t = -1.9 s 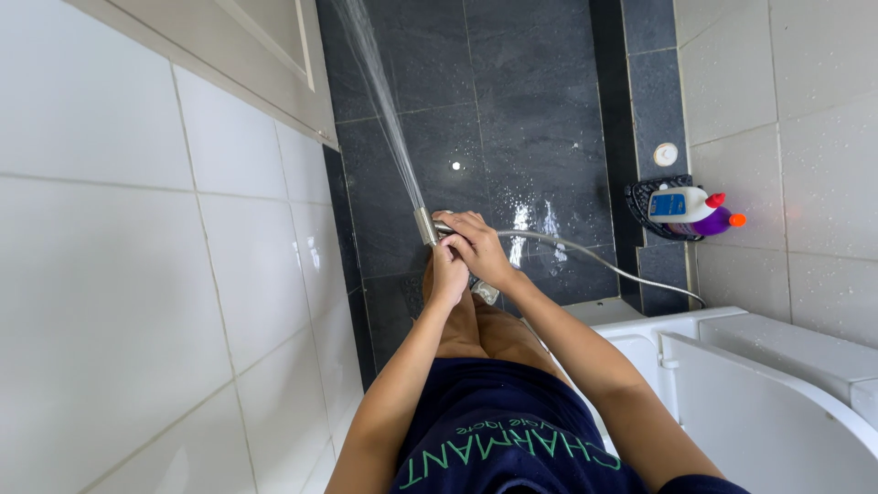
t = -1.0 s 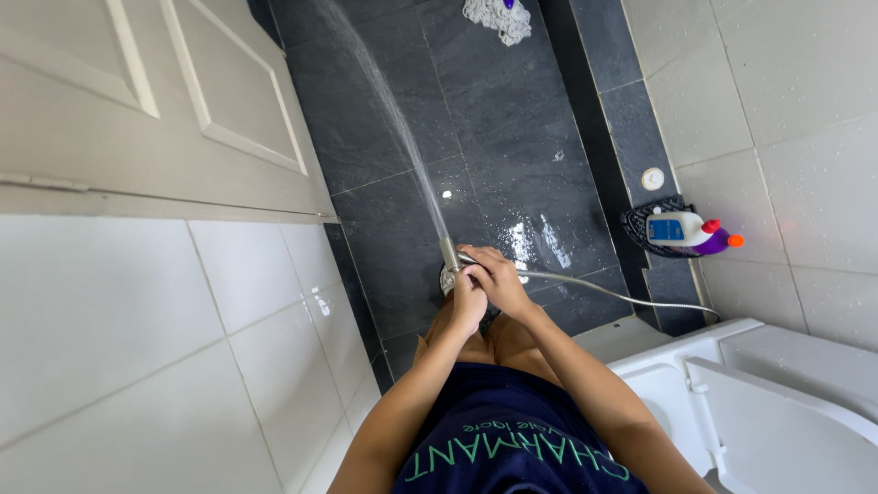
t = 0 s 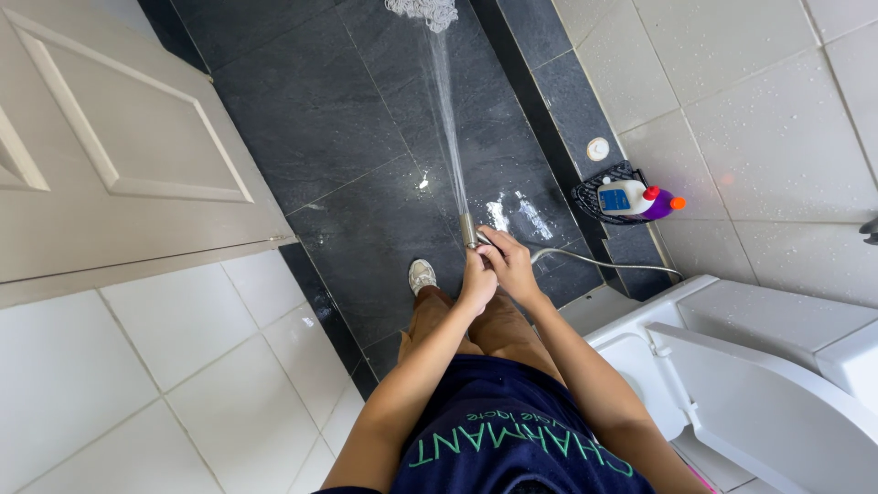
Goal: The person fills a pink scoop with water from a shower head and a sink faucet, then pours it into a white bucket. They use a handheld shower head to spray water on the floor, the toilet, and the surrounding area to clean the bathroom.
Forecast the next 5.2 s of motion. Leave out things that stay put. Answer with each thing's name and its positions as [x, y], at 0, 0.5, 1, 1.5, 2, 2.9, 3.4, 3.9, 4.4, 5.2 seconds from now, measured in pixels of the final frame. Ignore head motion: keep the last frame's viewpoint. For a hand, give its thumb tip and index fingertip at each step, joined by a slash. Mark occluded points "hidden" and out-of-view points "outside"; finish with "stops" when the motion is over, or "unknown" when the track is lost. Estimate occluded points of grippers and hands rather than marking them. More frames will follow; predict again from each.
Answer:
metal handheld shower sprayer with hose: [473, 236] [470, 231] [469, 225] [466, 225] [481, 224] [472, 242] [476, 248] [476, 257] [561, 247] outside
left hand: [495, 259]/[483, 235] [492, 254]/[481, 230] [490, 252]/[478, 225] [494, 241]/[492, 237] [492, 234]/[488, 231] [493, 257]/[493, 243] [482, 263]/[466, 237] [444, 223]/[452, 210] [419, 218]/[426, 211] [503, 181]/[499, 150]
right hand: [480, 247]/[480, 227] [477, 241]/[475, 223] [476, 237]/[474, 218] [462, 238]/[480, 228] [476, 236]/[489, 238] [496, 247]/[484, 237] [487, 261]/[482, 243] [483, 272]/[481, 251] [543, 261]/[556, 242] [868, 267]/outside

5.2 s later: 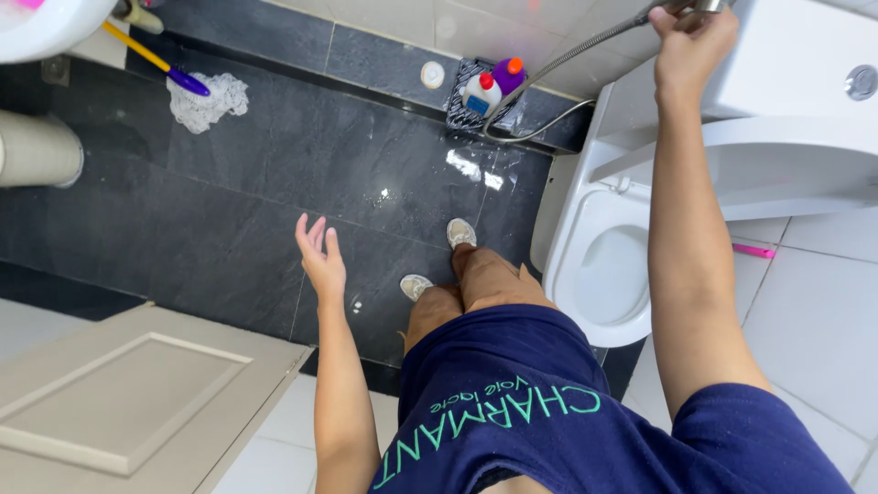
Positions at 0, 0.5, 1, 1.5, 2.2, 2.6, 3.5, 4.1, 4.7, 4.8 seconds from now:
metal handheld shower sprayer with hose: [690, 5] outside outside outside outside outside outside outside [709, 206] [715, 213]
left hand: [331, 232]/[304, 215] [344, 225]/[319, 211] [538, 99]/[529, 63] [524, 134]/[518, 107] [457, 141]/[452, 127] [374, 140]/[371, 133] outside outside [672, 228]/[694, 204] [678, 232]/[699, 207]
right hand: [655, 12]/[679, 20] outside outside [606, 55]/[656, 21] [624, 40]/[661, 18] [543, 136]/[557, 124] [704, 199]/[707, 195] [793, 145]/[782, 150] [801, 207]/[787, 198] [793, 222]/[782, 212]

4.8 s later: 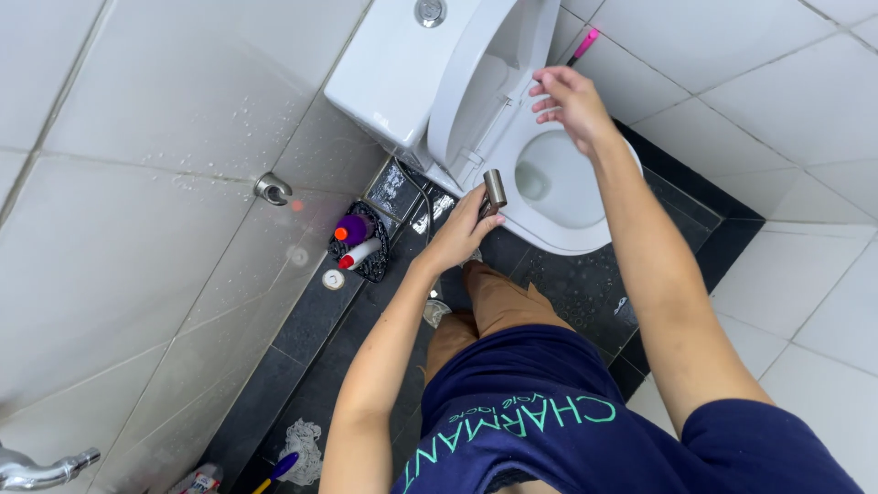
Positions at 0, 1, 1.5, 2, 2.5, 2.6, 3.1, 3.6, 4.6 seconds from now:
metal handheld shower sprayer with hose: [492, 193] [580, 211] [615, 235] [589, 259] [555, 251] [544, 247] [554, 225] [630, 262] [575, 230]
white toilet lid: [480, 71] [476, 93] [481, 101] [481, 116] [491, 124] [493, 128] [482, 118] [536, 117] [574, 150]
left hand: [504, 217]/[490, 179] [455, 91]/[448, 45] [462, 99]/[447, 41] [470, 106]/[457, 52] [497, 118]/[480, 61] [499, 117]/[487, 58] [482, 101]/[464, 50] [535, 144]/[530, 91] [623, 214]/[634, 197]
right hand: [537, 86]/[527, 86] [579, 227]/[558, 212] [612, 247]/[588, 228] [591, 265]/[565, 255] [556, 255]/[536, 249] [547, 254]/[527, 249] [548, 236]/[539, 228] [627, 275]/[609, 261] [584, 246]/[578, 237]

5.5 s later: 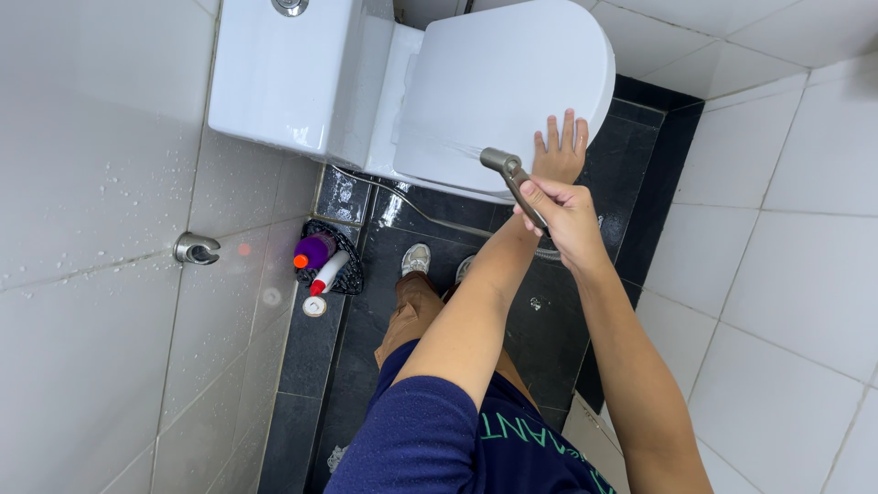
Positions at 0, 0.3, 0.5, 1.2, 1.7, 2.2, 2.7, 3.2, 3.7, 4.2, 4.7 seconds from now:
metal handheld shower sprayer with hose: [509, 170] [490, 188] [512, 171] [611, 182] [629, 162] [657, 212] [591, 215] [572, 237] [524, 330] [456, 384] [444, 392]
white toilet lid: [502, 99] [504, 93] [503, 94] [505, 87] [481, 70] [375, 70] [391, 105] stops
left hand: [570, 148]/[578, 119] [569, 144]/[577, 116] [564, 146]/[574, 112] [558, 161]/[563, 113] [518, 146]/[518, 83] [383, 99]/[341, 41] [411, 169]/[403, 137] [384, 272]/[380, 245] [481, 332]/[474, 317] [447, 384]/[450, 372] [439, 383]/[440, 376]
right hand: [525, 182]/[511, 177] [508, 199]/[496, 190] [522, 189]/[509, 182] [619, 198]/[600, 196] [636, 180]/[610, 173] [666, 217]/[641, 214] [599, 223]/[579, 221] [576, 247]/[557, 239] [525, 333]/[518, 322] [462, 395]/[462, 379] [445, 413]/[447, 400]

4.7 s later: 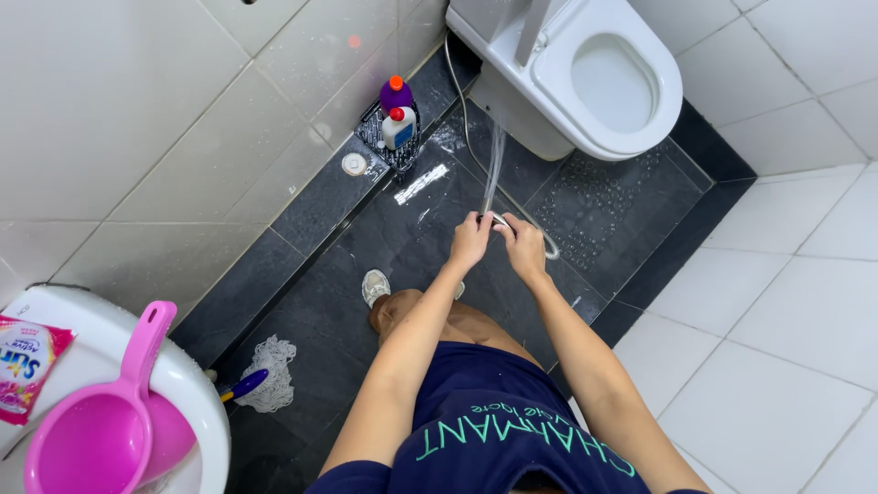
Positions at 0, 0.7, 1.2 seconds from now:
metal handheld shower sprayer with hose: [494, 220] [479, 207] [537, 206]
left hand: [490, 213]/[483, 221] [471, 202]/[464, 215] [527, 205]/[516, 216]
right hand: [496, 224]/[500, 218] [484, 210]/[490, 199] [540, 213]/[544, 205]

